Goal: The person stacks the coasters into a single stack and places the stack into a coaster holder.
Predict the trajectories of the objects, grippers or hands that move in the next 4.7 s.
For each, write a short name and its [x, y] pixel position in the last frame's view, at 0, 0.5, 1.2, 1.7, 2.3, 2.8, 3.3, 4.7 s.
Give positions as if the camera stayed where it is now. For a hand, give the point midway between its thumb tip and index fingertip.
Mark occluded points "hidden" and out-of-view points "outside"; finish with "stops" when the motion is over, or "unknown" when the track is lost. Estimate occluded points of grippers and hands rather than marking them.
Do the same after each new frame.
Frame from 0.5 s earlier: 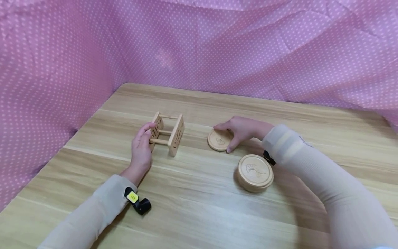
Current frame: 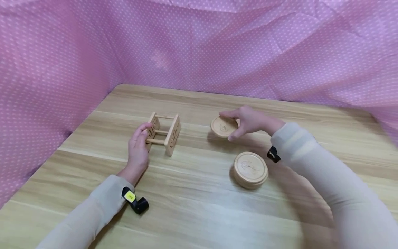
round wooden coaster: [224, 127] [237, 134] [253, 156] [252, 163] [252, 165] [253, 165] [253, 165] hidden
left hand: [146, 129] [147, 129] [148, 129] [148, 128] [148, 128] [151, 121] [238, 160] [253, 170]
right hand: [222, 127] [235, 133] [250, 155] [251, 163] [252, 164] [267, 164] [258, 170] [251, 170]

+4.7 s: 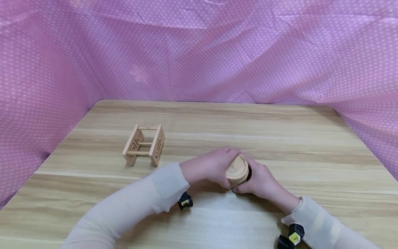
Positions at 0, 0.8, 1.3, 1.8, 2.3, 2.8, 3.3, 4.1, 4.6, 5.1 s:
stack of round wooden coasters: [237, 171] [232, 166] [228, 166] [226, 165] [228, 165] [225, 163] [207, 154] [170, 139] [149, 131] [140, 131]
left hand: [233, 170] [229, 166] [224, 166] [221, 166] [221, 166] [219, 164] [202, 155] [171, 140] [151, 133] [140, 131]
right hand: [232, 170] [234, 167] [231, 166] [229, 163] [224, 167] [222, 164] [205, 156] [171, 143] [151, 134] [141, 133]

